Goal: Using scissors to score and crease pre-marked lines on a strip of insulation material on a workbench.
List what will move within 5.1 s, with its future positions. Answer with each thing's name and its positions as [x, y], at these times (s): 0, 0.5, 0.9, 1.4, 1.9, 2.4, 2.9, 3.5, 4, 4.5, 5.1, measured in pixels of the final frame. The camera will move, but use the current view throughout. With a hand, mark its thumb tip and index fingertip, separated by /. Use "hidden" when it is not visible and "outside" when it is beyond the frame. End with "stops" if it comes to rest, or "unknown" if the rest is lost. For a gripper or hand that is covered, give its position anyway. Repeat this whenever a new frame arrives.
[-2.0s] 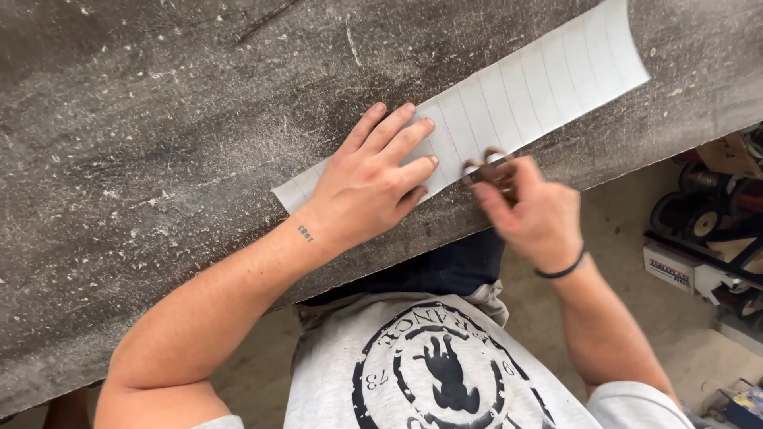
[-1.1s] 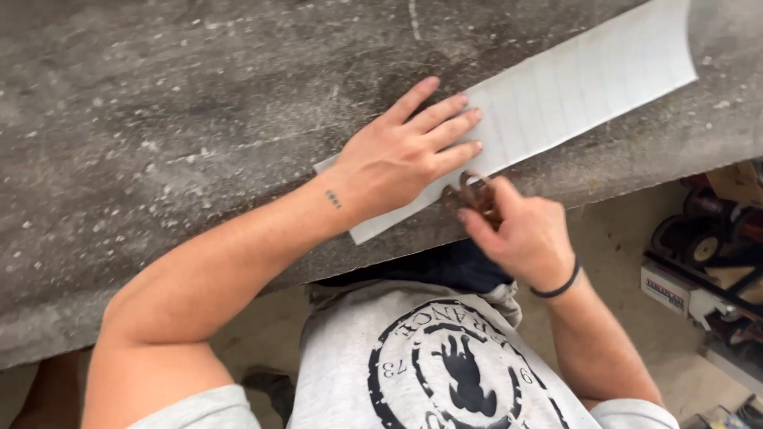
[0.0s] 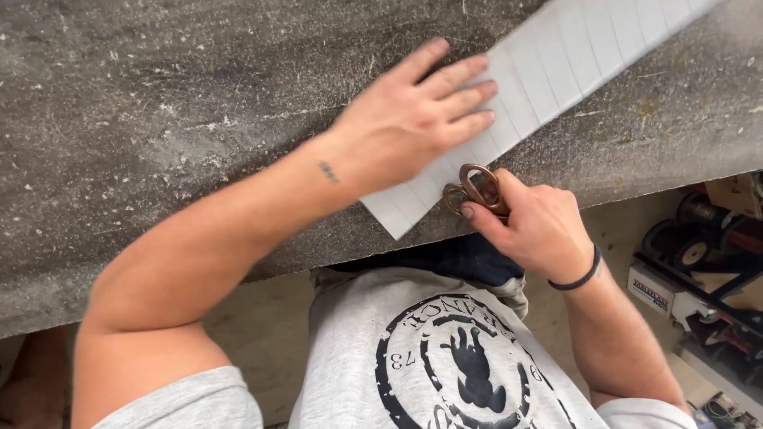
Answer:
white lined insulation strip: [525, 86] [509, 86] [509, 85] [510, 88] [523, 93] [527, 90] [531, 88] [522, 84] [519, 90] [531, 85] [522, 100]
copper-handled scissors: [485, 201] [459, 214] [441, 227] [520, 158] [550, 148] [666, 97] [668, 76] [750, 33] [656, 103] [558, 142] outside
left hand: [453, 138]/[490, 116] [458, 136]/[490, 108] [458, 138]/[488, 110] [456, 139]/[486, 116] [455, 140]/[485, 123] [448, 139]/[481, 125] [449, 138]/[480, 124] [445, 139]/[476, 123] [445, 154]/[474, 123] [433, 170]/[475, 121] [434, 171]/[474, 125]
right hand: [469, 209]/[504, 201] [439, 225]/[475, 212] [425, 232]/[461, 223] [504, 165]/[536, 157] [537, 143]/[567, 140] [631, 94]/[656, 106] [644, 74]/[669, 92] [723, 13]/[741, 46] [640, 94]/[654, 96] [538, 145]/[571, 145] [759, 26]/outside

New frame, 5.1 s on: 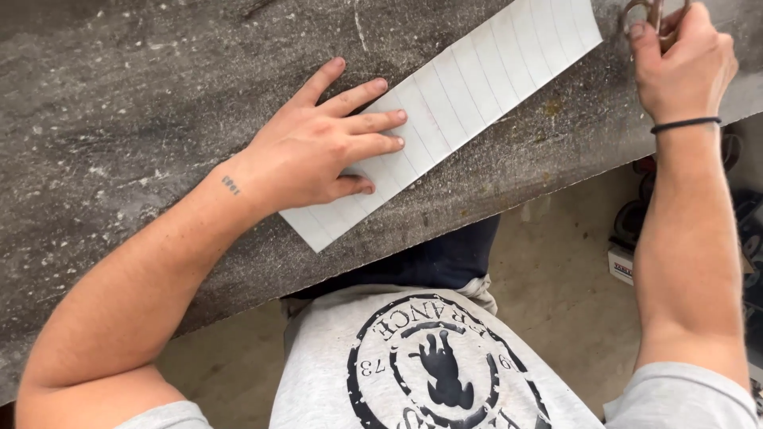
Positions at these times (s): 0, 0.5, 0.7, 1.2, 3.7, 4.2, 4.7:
white lined insulation strip: [432, 117] [429, 114] [434, 111] [435, 100] [407, 133] [466, 123] [494, 115]
copper-handled scissors: [659, 30] [407, 216] [419, 196] [612, 42] hidden [604, 310] [527, 166]
left hand: [371, 191]/[399, 144] [371, 184]/[399, 142] [371, 184]/[400, 142] [372, 182]/[400, 143] [494, 257]/[484, 209] [410, 173]/[416, 173] [440, 168]/[452, 150]
right hand: [637, 24]/[655, 38] [398, 222]/[419, 212] [407, 204]/[436, 196] [590, 33]/[618, 53] unknown

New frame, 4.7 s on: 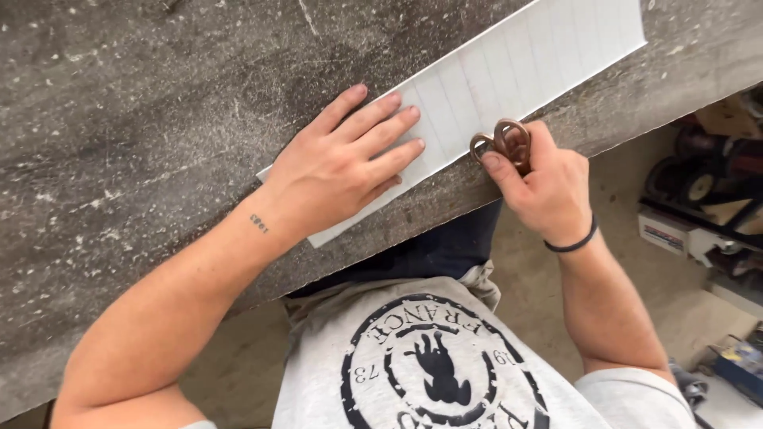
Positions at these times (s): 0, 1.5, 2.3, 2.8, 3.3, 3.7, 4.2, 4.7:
white lined insulation strip: [459, 107] [412, 116] [413, 115] [419, 109] [420, 113] [419, 116] [295, 128] [331, 122]
copper-handled scissors: [511, 155] [443, 177] [512, 127] [497, 136] [553, 109] [612, 87] [594, 114] [666, 10]
left hand: [404, 170]/[416, 149] [418, 166]/[404, 154] [411, 153]/[409, 158] [408, 171]/[438, 165] [410, 168]/[436, 167] [412, 179]/[436, 170] [371, 165]/[362, 166] [431, 161]/[422, 175]
right hand: [488, 156]/[516, 146] [440, 173]/[471, 173] [498, 123]/[529, 132] [482, 141]/[511, 146] [536, 104]/[565, 120] [592, 78]/[612, 92] [569, 111]/[594, 114] [502, 165]/[504, 160]

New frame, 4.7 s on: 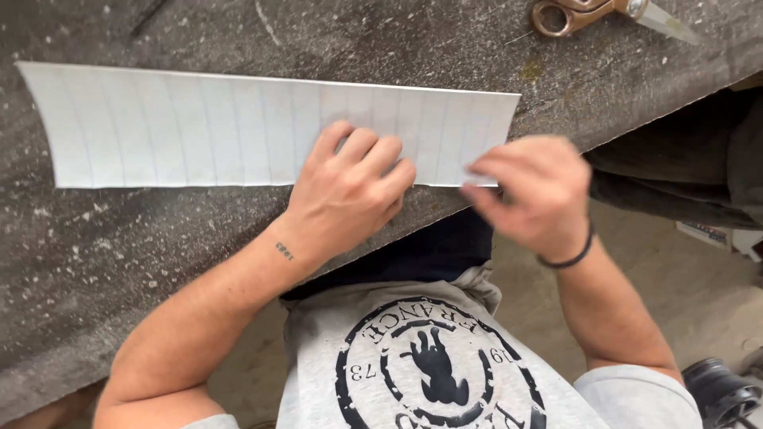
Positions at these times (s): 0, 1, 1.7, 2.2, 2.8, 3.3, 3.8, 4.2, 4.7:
white lined insulation strip: [292, 133] [295, 143] [301, 181] [296, 177] [299, 174] [306, 173] stops
copper-handled scissors: [610, 10] [610, 10] hidden hidden hidden hidden [574, 95] [467, 194] [451, 174]
left hand: [399, 167]/[390, 182] [407, 182]/[423, 168] [413, 173]/[396, 183] [426, 166]/[407, 173] [428, 160]/[404, 173] [441, 146]/[411, 160] [433, 139]/[402, 171] [427, 145]/[410, 168] [425, 144]/[408, 169]
right hand: [473, 169]/[476, 164] [430, 175]/[453, 175] [419, 172]/[463, 156] [442, 164]/[458, 148] [454, 152]/[483, 131] [458, 140]/[515, 95] [559, 69]/[578, 82] [489, 176]/[492, 167] [466, 167]/[485, 164]

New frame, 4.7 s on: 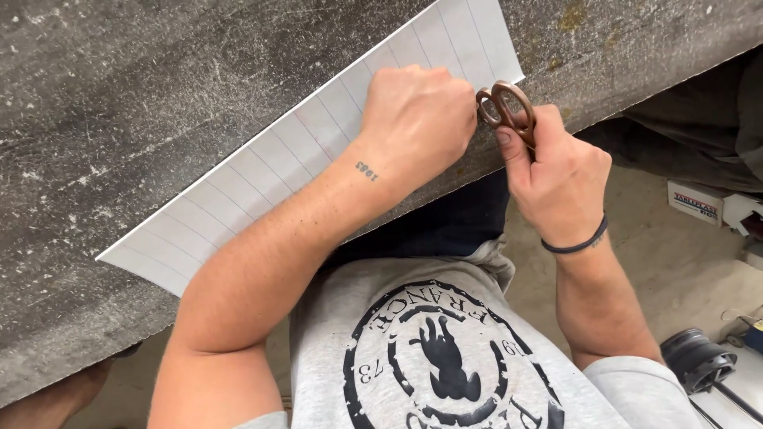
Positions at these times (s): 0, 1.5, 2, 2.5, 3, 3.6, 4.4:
white lined insulation strip: [331, 138] [324, 139] [316, 143] [297, 135] [300, 139] stops
copper-handled scissors: [517, 125] [553, 85] [537, 106] [509, 123] [503, 132] [485, 138] [498, 124]
left hand: [458, 105]/[439, 133] [461, 122]/[438, 130] [442, 68]/[441, 86] [439, 70]/[437, 89] [418, 83]/[422, 93] [422, 78]/[422, 95] [423, 77]/[424, 93]
right hand: [506, 128]/[523, 125] [534, 80]/[551, 98] [523, 103]/[540, 118] [496, 124]/[515, 136] [491, 130]/[513, 142] [472, 138]/[495, 151] [488, 129]/[510, 146]

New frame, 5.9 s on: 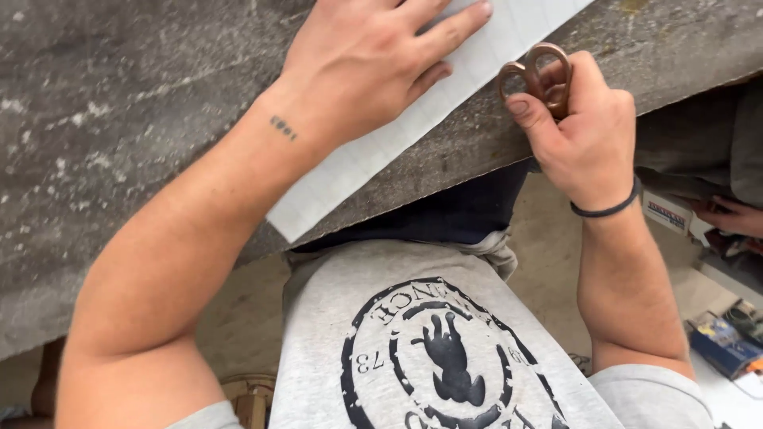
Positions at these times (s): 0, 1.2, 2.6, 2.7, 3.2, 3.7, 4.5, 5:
white lined insulation strip: [447, 77] [436, 79] [435, 46] [434, 42] [429, 45] [431, 42] [439, 45] [437, 49]
copper-handled scissors: [546, 95] [500, 121] outside stops
left hand: [452, 65]/[481, 12] [426, 41]/[468, 7] [392, 136]/[389, 138] [391, 134]/[389, 137] [385, 132]/[393, 122] [361, 146]/[390, 120] [334, 168]/[352, 108] [329, 175]/[355, 139]
right hand: [509, 96]/[547, 90] [464, 128]/[488, 130] [405, 129]/[419, 124] [408, 128]/[424, 118] [414, 124]/[424, 103] [402, 131]/[421, 106] [379, 149]/[419, 116] [362, 153]/[403, 126]

